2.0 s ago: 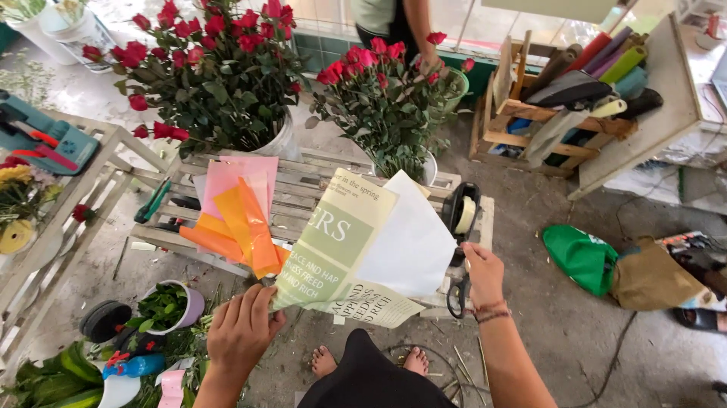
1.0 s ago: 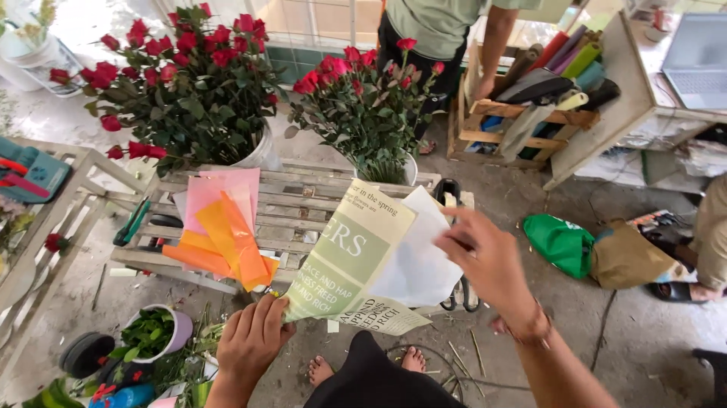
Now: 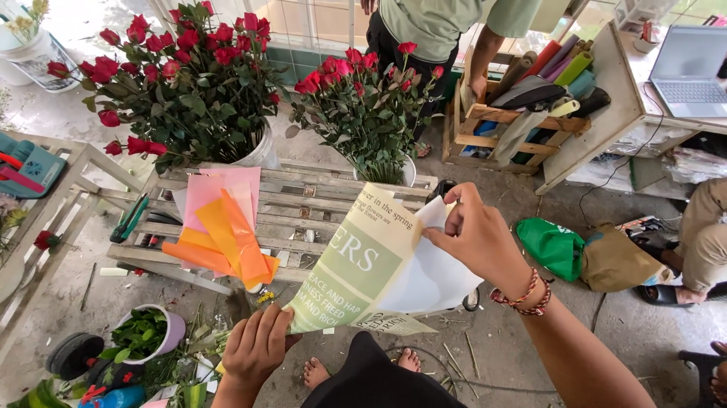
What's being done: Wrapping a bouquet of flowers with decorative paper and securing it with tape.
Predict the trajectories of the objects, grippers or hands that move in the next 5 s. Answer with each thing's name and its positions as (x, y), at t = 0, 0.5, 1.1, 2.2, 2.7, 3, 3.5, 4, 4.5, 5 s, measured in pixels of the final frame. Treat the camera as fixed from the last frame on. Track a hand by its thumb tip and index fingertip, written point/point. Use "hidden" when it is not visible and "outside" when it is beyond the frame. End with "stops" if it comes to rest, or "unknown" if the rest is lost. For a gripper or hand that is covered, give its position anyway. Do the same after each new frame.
paper-wrapped chrysanthemum bouquet: (377, 261) (375, 266) (369, 247) (375, 237) (379, 238) (383, 240) (343, 219) (339, 215) (322, 214) (322, 218)
left hand: (301, 324)/(286, 312) (303, 333)/(287, 311) (301, 309)/(288, 296) (309, 311)/(293, 300) (310, 313)/(295, 303) (313, 312)/(299, 302) (308, 296)/(303, 281) (335, 309)/(346, 320) (325, 306)/(334, 323) (274, 306)/(252, 298)
right hand: (425, 232)/(448, 205) (431, 228)/(455, 176) (499, 261)/(493, 260) (444, 263)/(438, 269) (441, 261)/(441, 260) (444, 255)/(468, 257) (500, 267)/(512, 265) (479, 248)/(487, 248) (456, 253)/(456, 256) (455, 238)/(450, 241)

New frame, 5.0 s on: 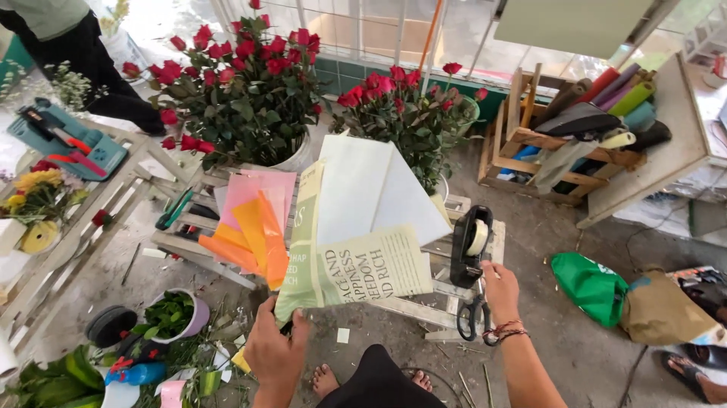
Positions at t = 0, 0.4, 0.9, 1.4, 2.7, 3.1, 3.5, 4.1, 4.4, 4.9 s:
paper-wrapped chrysanthemum bouquet: (350, 229) (345, 231) (342, 228) (362, 230) (360, 237) (342, 196) (365, 183) (369, 174) (355, 187) (348, 203)
left hand: (296, 310)/(276, 299) (287, 315)/(268, 306) (280, 315)/(261, 308) (290, 314)/(273, 302) (283, 316)/(269, 305) (326, 286)/(333, 290) (367, 283)/(381, 284) (365, 277)/(383, 266) (362, 276)/(365, 275) (354, 283)/(350, 292)
right hand: (484, 263)/(478, 265) (480, 265)/(478, 267) (484, 276)/(481, 279) (447, 277)/(432, 259) (468, 261)/(501, 236) (450, 301)/(443, 289) (366, 298)/(381, 274) (365, 288)/(382, 270) (362, 285)/(379, 270) (360, 291)/(376, 281)

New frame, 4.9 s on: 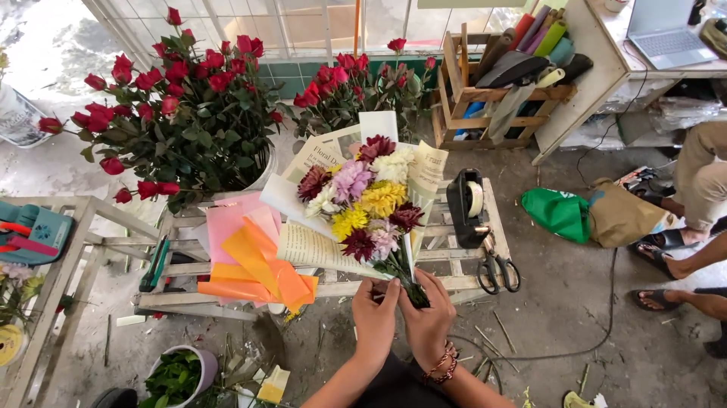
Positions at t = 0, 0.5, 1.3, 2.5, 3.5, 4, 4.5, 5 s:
paper-wrapped chrysanthemum bouquet: (363, 204) (363, 212) (409, 220) (406, 265) (415, 261) (426, 251) (429, 249) (434, 249)
left hand: (396, 280)/(394, 290) (405, 317)/(403, 310) (439, 322)/(438, 324) (475, 250)/(477, 255) (477, 273)/(479, 252) (484, 263)/(488, 246) (489, 261)/(492, 243) (492, 264)/(498, 248)
right hand: (403, 286)/(415, 272) (410, 289)/(421, 271) (456, 278)/(464, 265) (474, 272)/(477, 254) (483, 224)/(482, 227) (495, 280)/(493, 284) (490, 266)/(492, 256) (513, 245)/(521, 229)

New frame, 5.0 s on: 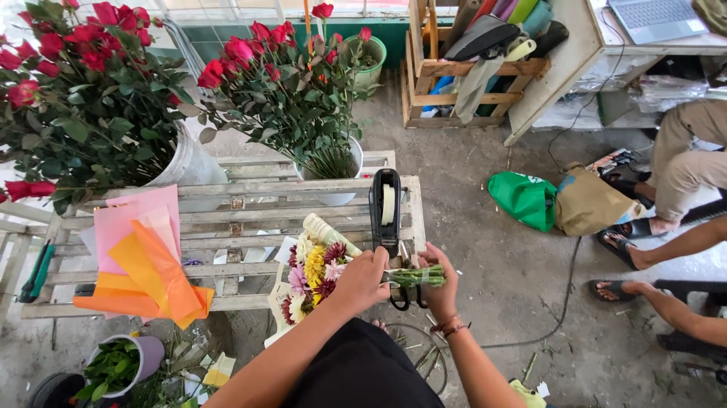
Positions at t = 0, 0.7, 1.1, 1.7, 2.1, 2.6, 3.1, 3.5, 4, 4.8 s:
paper-wrapped chrysanthemum bouquet: (315, 270) (320, 268) (320, 266) (319, 270) (320, 276) (323, 285) (355, 178) (370, 170) (353, 183) (260, 196)
left hand: (383, 285)/(385, 271) (385, 289)/(386, 273) (388, 286)/(387, 268) (388, 287)/(385, 273) (387, 296)/(389, 281) (389, 310)/(398, 299) (364, 374)/(369, 373) (304, 287)/(287, 264) (291, 276)/(289, 249) (193, 300)/(149, 293)
right hand: (419, 260)/(427, 242) (395, 262)/(389, 248) (397, 267)/(394, 258) (403, 289)/(407, 302) (413, 303)/(414, 299) (409, 325)/(409, 298) (374, 289)/(394, 290) (373, 281)/(394, 268) (370, 292)/(393, 269) (292, 296)/(318, 275)

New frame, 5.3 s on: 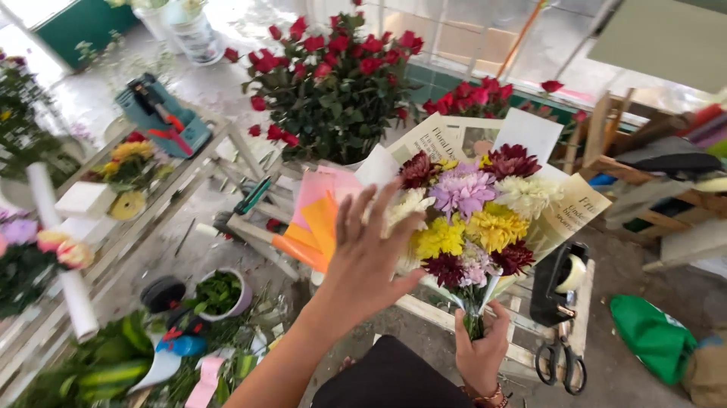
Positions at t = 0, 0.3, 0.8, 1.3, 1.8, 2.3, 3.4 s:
paper-wrapped chrysanthemum bouquet: (471, 215) (465, 220) (435, 235) (426, 237) (440, 248) (489, 258) (478, 261)
left hand: (419, 265)/(416, 217) (391, 232)/(373, 209) (355, 268)/(368, 257) (362, 273)/(363, 255) (391, 259)/(403, 245) (446, 251)/(436, 241) (435, 269)/(430, 262)
right hand: (458, 313)/(486, 302) (445, 317)/(471, 307) (408, 333)/(434, 327) (404, 335)/(428, 328) (429, 344)/(451, 337) (483, 353)/(511, 341) (485, 353)/(509, 337)

